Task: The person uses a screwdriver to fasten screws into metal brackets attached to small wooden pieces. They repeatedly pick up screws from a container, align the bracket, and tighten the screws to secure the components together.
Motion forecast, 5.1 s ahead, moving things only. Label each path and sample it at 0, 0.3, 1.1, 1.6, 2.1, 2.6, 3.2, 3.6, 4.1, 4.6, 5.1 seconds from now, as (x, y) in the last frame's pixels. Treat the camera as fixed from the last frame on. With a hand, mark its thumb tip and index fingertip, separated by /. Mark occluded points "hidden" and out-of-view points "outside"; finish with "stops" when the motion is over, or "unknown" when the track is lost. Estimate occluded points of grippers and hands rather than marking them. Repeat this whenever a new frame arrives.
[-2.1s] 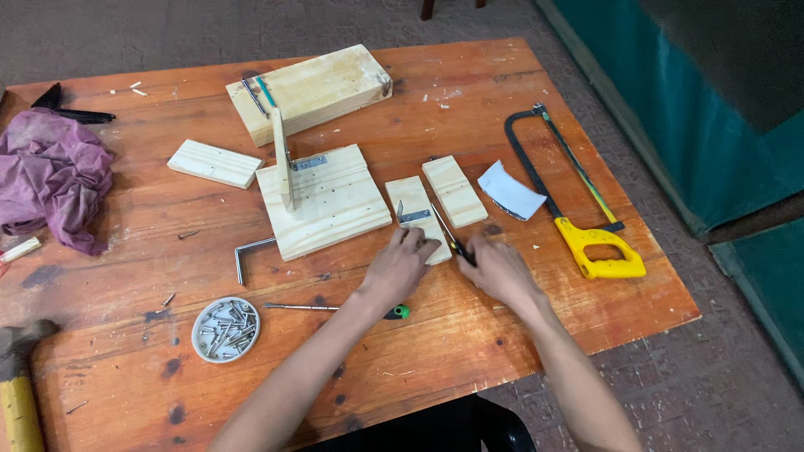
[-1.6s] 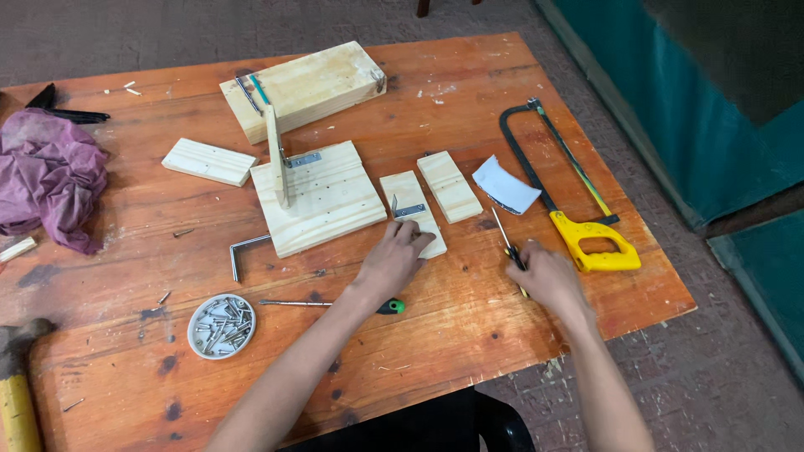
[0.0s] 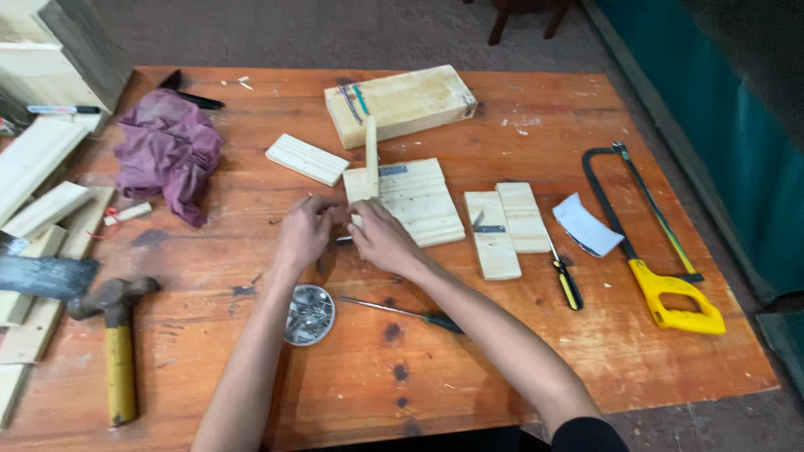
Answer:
green and black screwdriver: (421, 316) (421, 316) (421, 316) (421, 316) (421, 316) (421, 316) (435, 321) (463, 272) (449, 229) (442, 226) (432, 226)
small wooden piece with screw holes: (492, 235) (492, 235) (492, 235) (492, 235) (492, 235) (483, 259) (451, 277) (445, 288) (470, 300) stops
plain small wooden piece: (306, 159) (303, 157) (395, 235) (581, 242) (567, 222) (611, 233) stops
metal L-bracket: (487, 227) (487, 227) (487, 227) (487, 227) (487, 227) (480, 253) (450, 267) (441, 275) (465, 294) stops
left hand: (334, 213)/(339, 207) (309, 203)/(310, 190) (386, 257)/(385, 259) (450, 293)/(450, 290) (454, 293)/(452, 290) (447, 281)/(450, 267) (405, 304)/(416, 259) (393, 305)/(405, 270) (463, 260)/(467, 257) (458, 258)/(458, 261) (447, 261)/(442, 257)
right hand: (349, 226)/(348, 214) (314, 189)/(324, 156) (410, 276)/(431, 256) (552, 274)/(587, 271) (517, 250)/(547, 246) (458, 303)/(475, 294) (472, 346)/(470, 318) (489, 276)/(491, 259) (462, 234)/(480, 229) (462, 233)/(478, 231) (452, 235)/(478, 230)

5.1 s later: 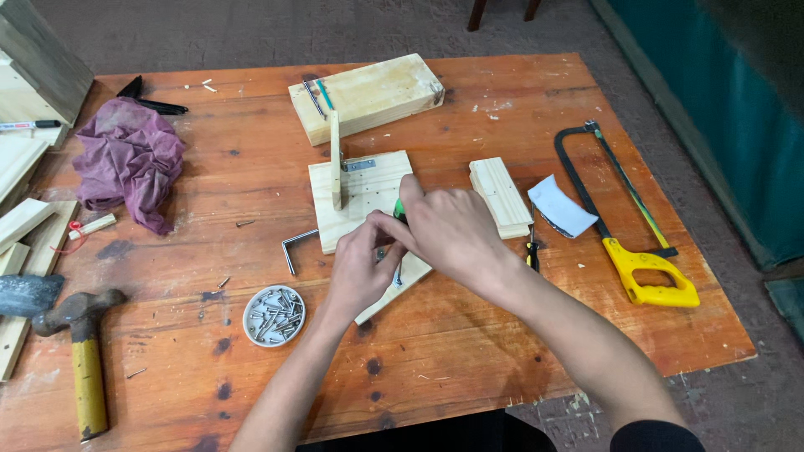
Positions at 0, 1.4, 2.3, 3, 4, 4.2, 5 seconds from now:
green and black screwdriver: (400, 216) (404, 232) (394, 235) (395, 225) (401, 237) (392, 216) (402, 226)
left hand: (401, 247)/(395, 244) (406, 244)/(409, 246) (397, 249)/(405, 251) (409, 252)/(402, 242) (403, 253)/(416, 241) (401, 253)/(386, 230) (408, 258)/(388, 241)
right hand: (389, 219)/(418, 212) (410, 236)/(401, 227) (399, 239)/(374, 222) (390, 235)/(381, 207) (409, 253)/(392, 240) (368, 266)/(374, 226) (392, 240)/(394, 220)

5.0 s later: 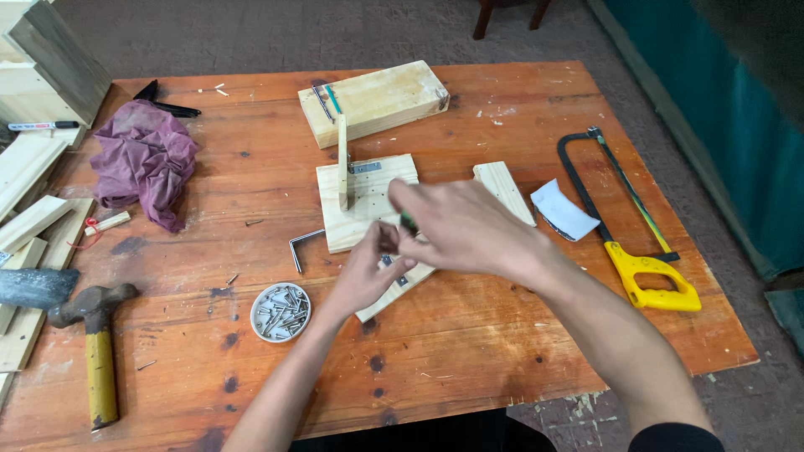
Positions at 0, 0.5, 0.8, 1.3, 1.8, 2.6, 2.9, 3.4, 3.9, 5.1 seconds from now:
green and black screwdriver: (407, 227) (432, 218) (429, 222) (427, 227) (404, 223) (397, 209) (398, 208) (385, 228) (390, 219) (387, 218)
left hand: (412, 258)/(393, 242) (404, 282)/(405, 283) (408, 273)/(397, 274) (309, 303)/(296, 303) (383, 257)/(384, 248) (392, 226)/(397, 226) (396, 229)/(403, 231) (403, 235)/(394, 234) (394, 240)/(390, 239) (390, 229)/(393, 228)
right hand: (398, 238)/(400, 219) (426, 221)/(435, 203) (421, 222)/(430, 207) (413, 220)/(427, 203) (392, 206)/(407, 193) (384, 207)/(397, 191) (383, 193)/(419, 194) (373, 213)/(410, 202) (381, 228)/(390, 215) (389, 221)/(389, 209)

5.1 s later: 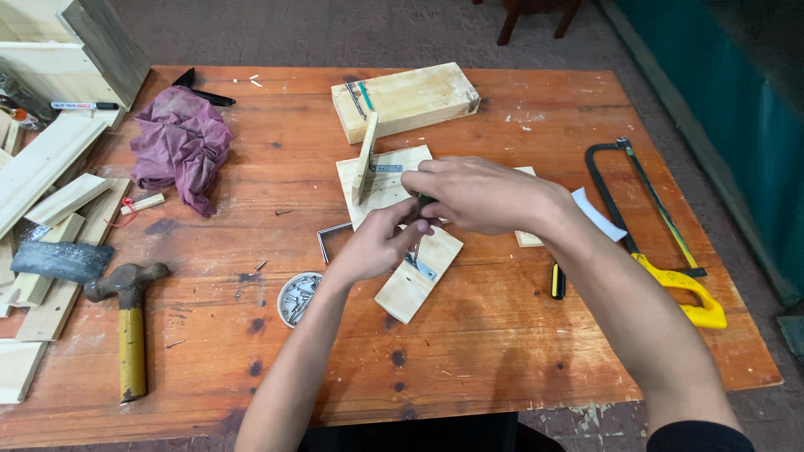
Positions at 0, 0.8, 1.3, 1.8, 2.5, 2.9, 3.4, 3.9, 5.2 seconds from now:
green and black screwdriver: (422, 212) (426, 203) (423, 210) (430, 201) (424, 211) (437, 206) (427, 208) stops
left hand: (423, 224)/(425, 223) (438, 227)/(413, 216) (423, 220)/(431, 216) (432, 221)/(426, 214) (427, 225)/(427, 221) (441, 228)/(427, 222) (426, 220)/(429, 215) (437, 227)/(405, 217) (442, 237)/(420, 211)
right hand: (427, 216)/(426, 203) (411, 200)/(442, 194) (432, 214)/(431, 207) (412, 226)/(427, 202) (431, 211)/(433, 201) (427, 227)/(427, 194) (437, 212)/(429, 197) (413, 201)/(436, 193) (421, 208)/(433, 190)

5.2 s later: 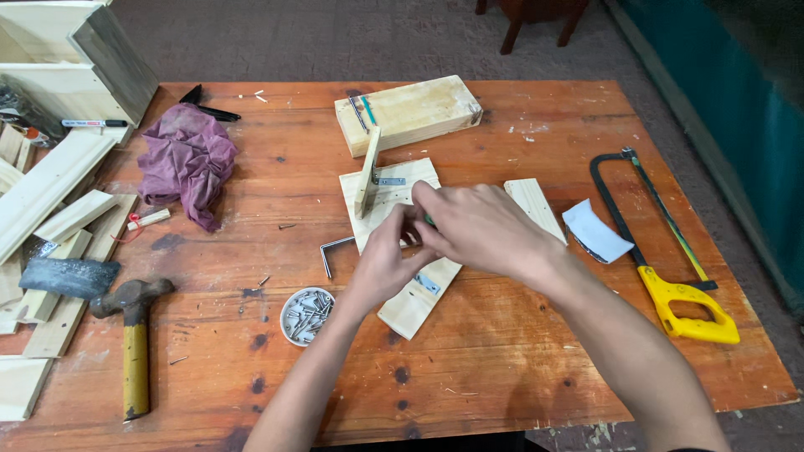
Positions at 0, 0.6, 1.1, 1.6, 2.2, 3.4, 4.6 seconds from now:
green and black screwdriver: (427, 223) (472, 226) (450, 234) (461, 233) (492, 243) (466, 265) (512, 236)
small wooden piece with screw holes: (418, 291) (418, 291) (418, 291) (418, 291) (418, 291) (418, 291) (537, 202)
metal L-bracket: (426, 284) (426, 284) (426, 284) (426, 284) (403, 279) (287, 230) (321, 249)
left hand: (442, 254)/(420, 227) (417, 275)/(417, 266) (377, 275)/(372, 267) (349, 303)/(348, 289) (394, 266)/(395, 256) (325, 254)/(326, 245) (521, 235)/(510, 196)
right hand: (420, 227)/(432, 209) (467, 236)/(478, 219) (445, 237)/(455, 222) (454, 235)/(466, 220) (501, 235)/(501, 228) (477, 274)/(475, 267) (527, 242)/(511, 257)

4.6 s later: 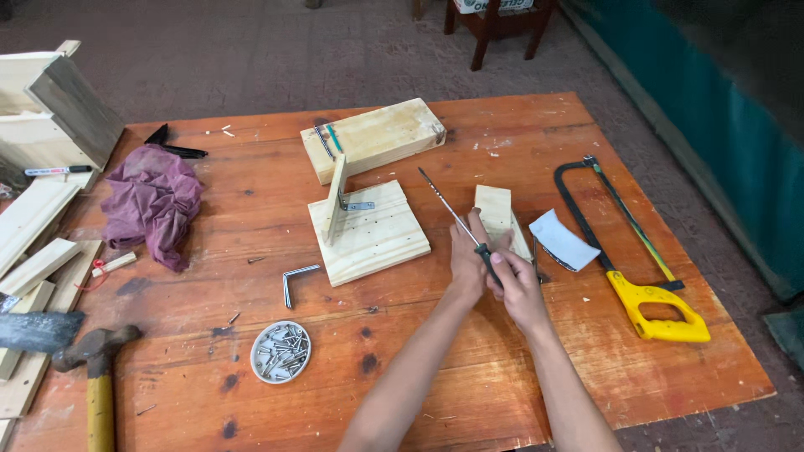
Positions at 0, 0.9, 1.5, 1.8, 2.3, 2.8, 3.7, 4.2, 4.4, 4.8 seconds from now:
green and black screwdriver: (480, 250) (454, 258) (454, 259) (444, 277) (436, 284) (460, 274) (395, 256) (395, 256) (395, 254) (389, 248)
small wooden piece with screw holes: (496, 216) (481, 226) stops
wooden piece with metal bracket: (334, 197) (334, 193) (396, 285) (408, 319) (407, 324) (399, 324) (390, 325) stops
left hand: (491, 248)/(477, 210) (337, 220)/(324, 215) (366, 291)/(371, 286) (376, 314)/(385, 308) (388, 357)/(387, 306) (366, 355)/(369, 306) (393, 274)/(398, 279) (392, 270)/(399, 277) (393, 273)/(400, 276) (395, 274)/(391, 272)
right hand: (494, 255)/(480, 271) (466, 263)/(459, 280) (450, 269)/(453, 289) (443, 294)/(450, 294) (434, 297)/(448, 304) (454, 275)/(460, 264) (376, 254)/(395, 241) (380, 252)/(397, 243) (376, 251)/(398, 243) (374, 244)/(398, 240)

